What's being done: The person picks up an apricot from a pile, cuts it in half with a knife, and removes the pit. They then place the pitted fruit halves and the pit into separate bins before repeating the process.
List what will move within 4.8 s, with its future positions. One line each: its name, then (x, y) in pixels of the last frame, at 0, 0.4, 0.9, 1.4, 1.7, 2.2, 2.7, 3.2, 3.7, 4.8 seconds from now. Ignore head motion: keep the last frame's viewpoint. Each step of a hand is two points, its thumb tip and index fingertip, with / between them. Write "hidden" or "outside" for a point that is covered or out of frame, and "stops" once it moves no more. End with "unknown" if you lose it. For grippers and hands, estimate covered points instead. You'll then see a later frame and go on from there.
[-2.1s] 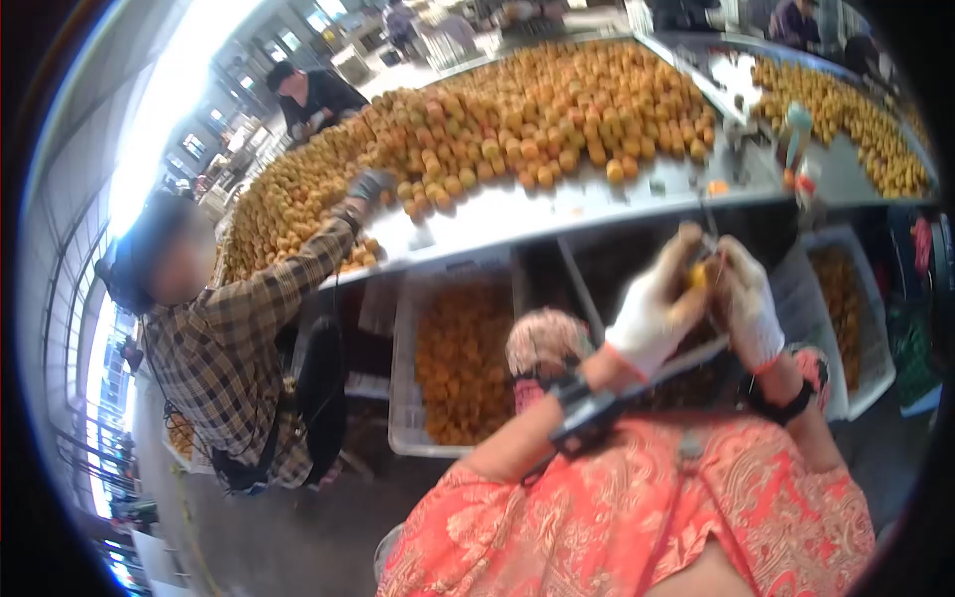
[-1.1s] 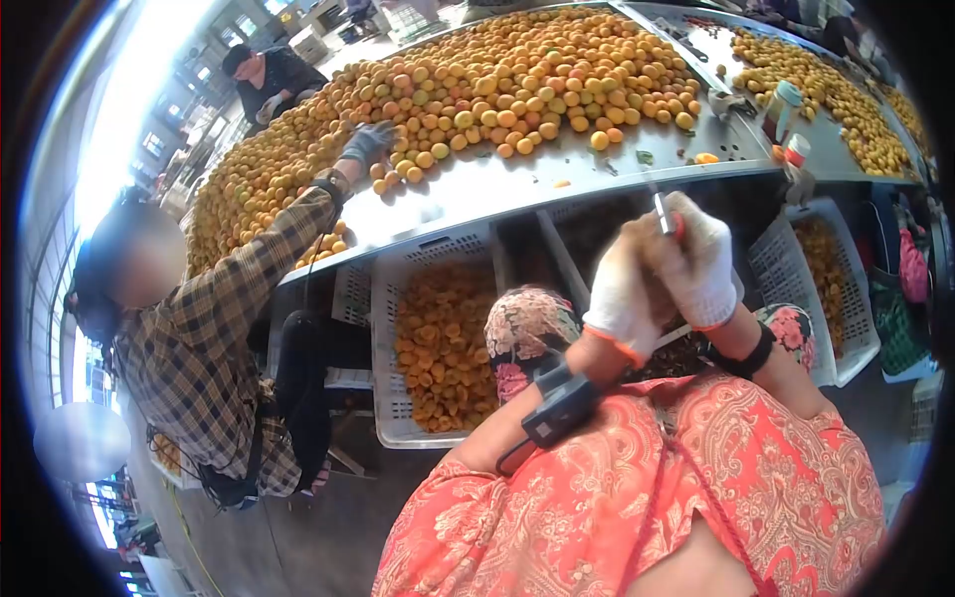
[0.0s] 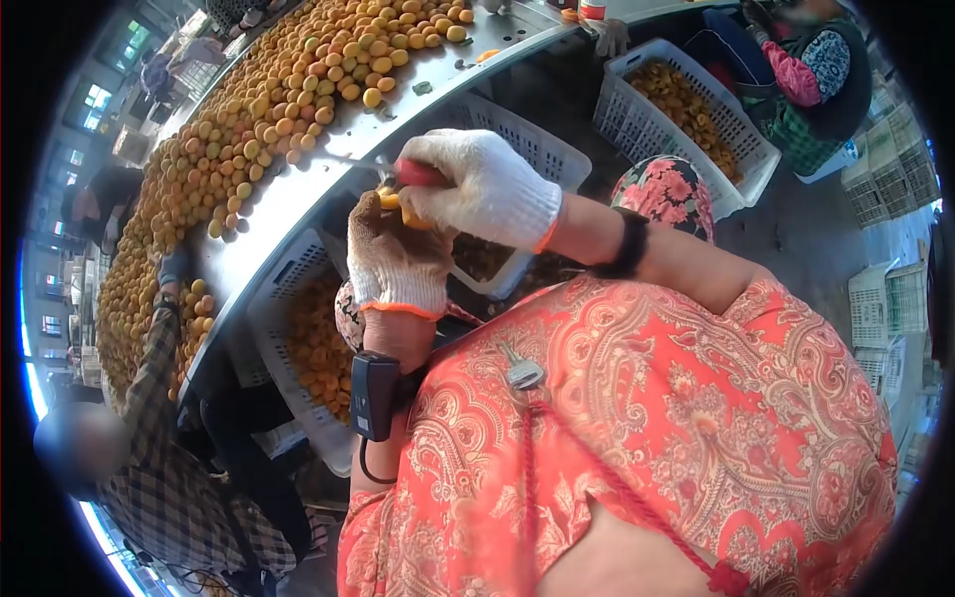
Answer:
red-handled curved knife: (385, 170) (509, 60) (549, 18) (502, 44) (500, 51) (494, 50) (483, 42) (508, 51) (558, 69) (541, 63)
cut orange apricot: (400, 206) (271, 259) (226, 69) hidden hidden hidden hidden hidden hidden hidden
large pile of apricots: (276, 97) (276, 97) (276, 97) (334, 151) (330, 173) (349, 202) (346, 138) (326, 141) (356, 203) (345, 179)
left hand: (368, 191)/(393, 174) (229, 219)/(263, 203) (222, 51)/(235, 49) (211, 128)/(207, 132) (174, 205)/(166, 200) (188, 248)/(185, 249) (275, 123)/(273, 120) (180, 146)/(177, 139) (184, 204)/(186, 202) (190, 263)/(182, 257)
right hand: (416, 188)/(410, 168) (528, 82)/(528, 73) (543, 32)/(545, 28) (509, 42)/(497, 38) (505, 46)/(504, 39) (497, 45)/(493, 41) (485, 41)/(485, 35) (513, 48)/(505, 43) (556, 64)/(553, 61) (538, 64)/(535, 57)

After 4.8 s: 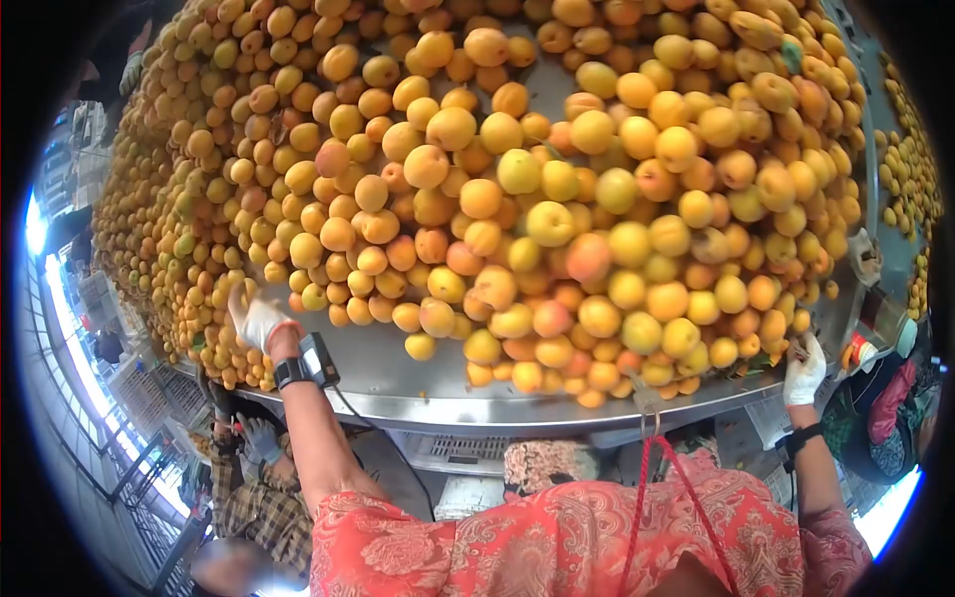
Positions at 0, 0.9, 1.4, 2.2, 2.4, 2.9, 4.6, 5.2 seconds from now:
large pile of apricots: (537, 201) (611, 160) (612, 131) (646, 152) (716, 143) (606, 171) (562, 207) (607, 181)
left hand: (262, 288)/(243, 275) (515, 114)/(501, 80) outside (444, 0)/outside (594, 17)/outside (276, 128)/(276, 87) (238, 57)/(231, 40) (507, 20)/(510, 5)

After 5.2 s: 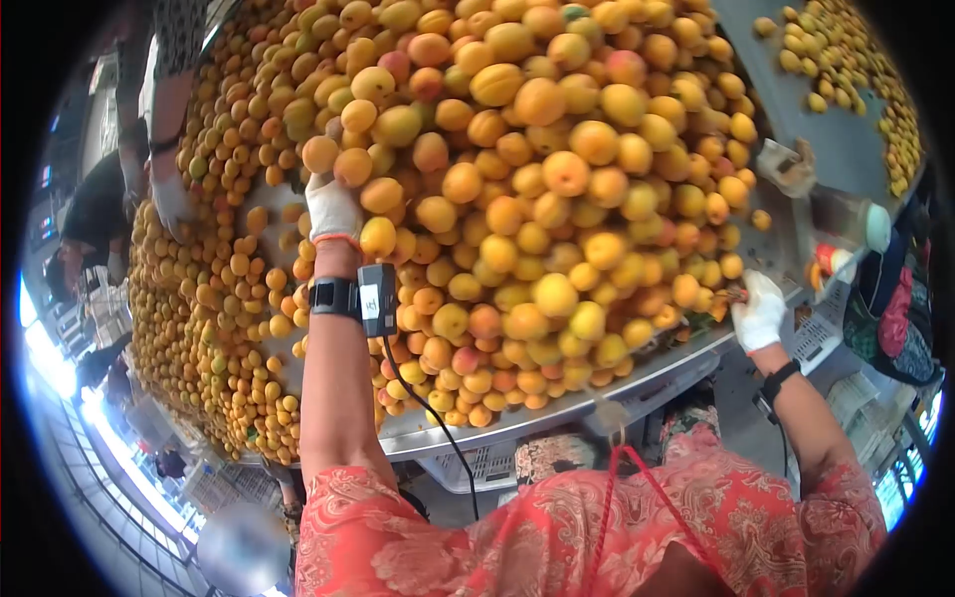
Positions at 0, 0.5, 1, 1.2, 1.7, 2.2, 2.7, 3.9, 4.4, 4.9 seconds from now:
red-handled curved knife: (737, 297) (736, 295) (735, 291) (740, 291) (723, 303) (705, 315) (719, 455) (642, 531) (620, 540) (624, 551)
cut orange apricot: hidden hidden (446, 452) (424, 450) (419, 416) (444, 427) hidden (625, 528) (615, 525) (611, 544)
large pile of apricots: (515, 209) (420, 336) stops
left hand: (343, 156)/(342, 141) (414, 281)/(384, 218) (451, 453)/(445, 437) (437, 443)/(427, 431) (427, 417)/(416, 400) (447, 429)/(443, 415) (442, 430)/(433, 427) (631, 524)/(632, 523) (614, 522)/(618, 517) (628, 538)/(634, 529)
right hand: (740, 290)/(744, 282) (739, 296)/(744, 287) (723, 293)/(728, 283) (725, 288)/(730, 275) (708, 299)/(716, 302) (693, 319)/(699, 317) (713, 457)/(714, 453) (634, 533)/(628, 528) (629, 532)/(626, 532) (635, 541)/(639, 541)

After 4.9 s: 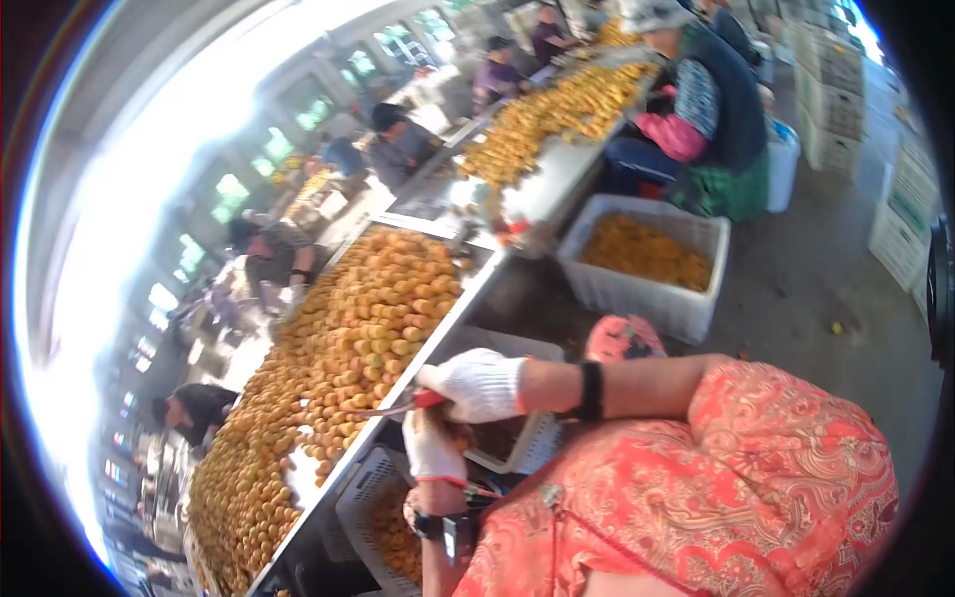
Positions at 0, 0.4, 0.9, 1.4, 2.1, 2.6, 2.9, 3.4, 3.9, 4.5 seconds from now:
red-handled curved knife: (409, 403) (399, 417) (411, 354) (439, 389) (453, 405) (452, 411) (455, 411) (451, 407) (459, 408) (468, 397)
cut orange apricot: (436, 457) (421, 470) (398, 489) (391, 503) (389, 472) (392, 475) (396, 470) (346, 517) (354, 584) hidden
left hand: (420, 394)/(439, 396) (412, 405)/(430, 406) (393, 482)/(392, 468) (398, 498)/(382, 475) (380, 454)/(390, 452) (364, 464)/(386, 459) (373, 459)/(383, 451) (325, 511)/(333, 499) (338, 578)/(339, 573) (320, 512)/(316, 505)
right hand: (445, 410)/(431, 386) (430, 423)/(427, 396) (435, 366)/(434, 349) (453, 413)/(452, 401) (465, 427)/(470, 425) (463, 433)/(468, 433) (466, 432)/(471, 431) (460, 428)/(471, 429) (469, 429)/(473, 427) (475, 418)/(479, 418)

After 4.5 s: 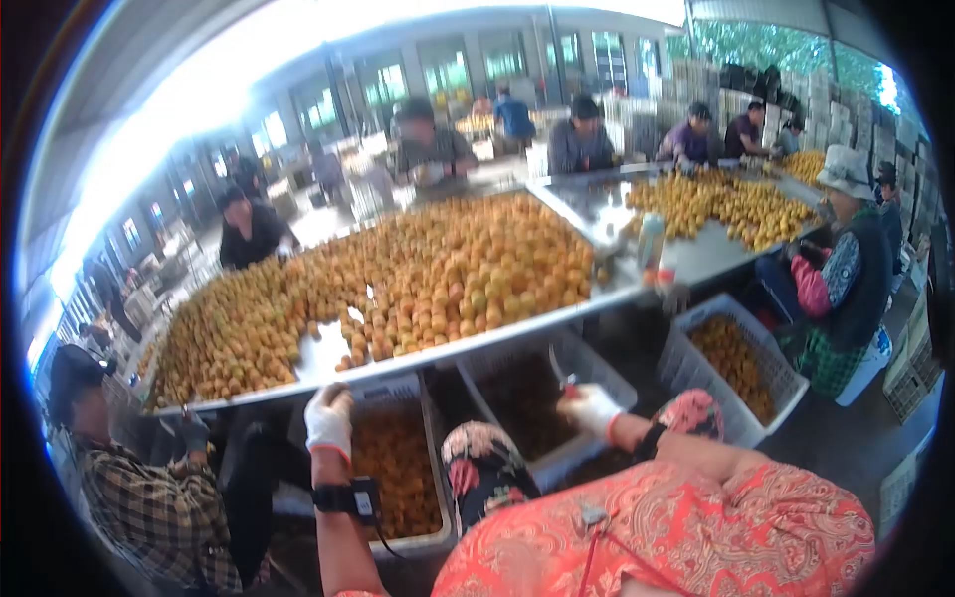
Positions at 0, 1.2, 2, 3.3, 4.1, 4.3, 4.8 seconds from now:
red-handled curved knife: (566, 384) (584, 394) (589, 375) (576, 388) stops
left hand: (347, 396)/(348, 386) (644, 131)/(639, 73) (449, 388)/(454, 385) (411, 313)/(408, 311) (449, 309)/(444, 294) (438, 322)/(436, 317) (389, 350)/(385, 342)
right hand: (559, 405)/(562, 407) (573, 417)/(575, 418) (584, 391)/(588, 395) (575, 398)/(580, 402) (576, 398)/(580, 397) (578, 396)/(581, 396) (571, 400)/(575, 402)

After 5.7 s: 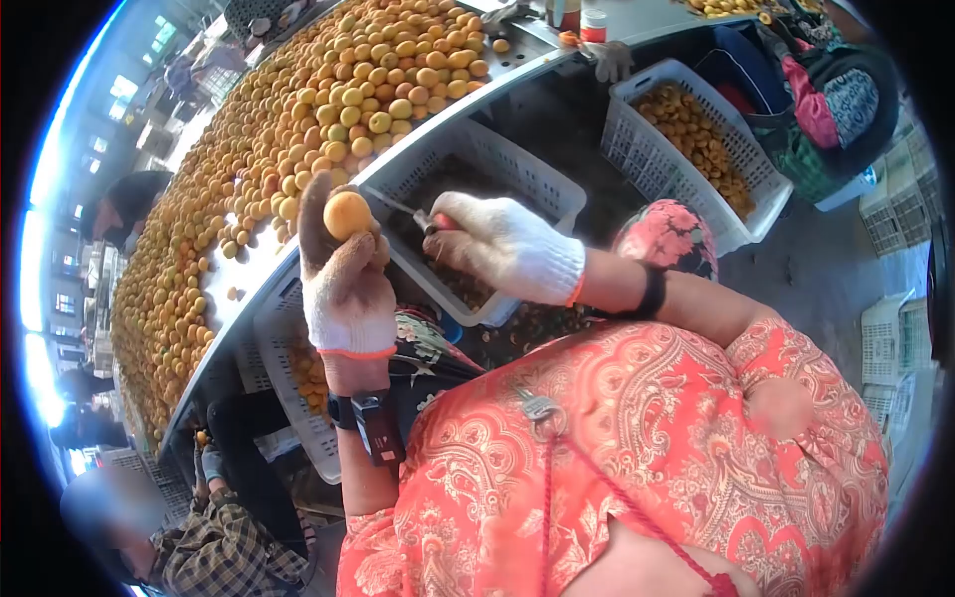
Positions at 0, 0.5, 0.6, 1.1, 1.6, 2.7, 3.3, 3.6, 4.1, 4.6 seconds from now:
red-handled curved knife: (424, 219) (442, 244) (440, 243) (424, 246) (419, 245) (433, 232) (447, 161) (428, 176) (399, 212) (514, 83)
round yellow-orange apricot: (348, 215) (382, 221) (380, 226) (359, 234) (364, 212) (410, 208) (408, 222) (406, 229) (404, 242) (438, 257)
left hand: (360, 241)/(329, 183) (401, 242)/(365, 194) (400, 243)/(361, 197) (388, 245)/(336, 209) (370, 222)/(360, 190) (374, 206)/(420, 195) (436, 218)/(441, 181) (416, 214)/(453, 191) (389, 217)/(431, 212) (403, 223)/(448, 216)
right hand: (434, 246)/(445, 237) (452, 276)/(461, 265) (452, 277)/(461, 267) (434, 281)/(450, 283) (421, 263)/(430, 259) (441, 260)/(446, 248) (439, 191)/(454, 197) (426, 205)/(454, 202) (417, 229)/(416, 207) (438, 115)/(449, 146)

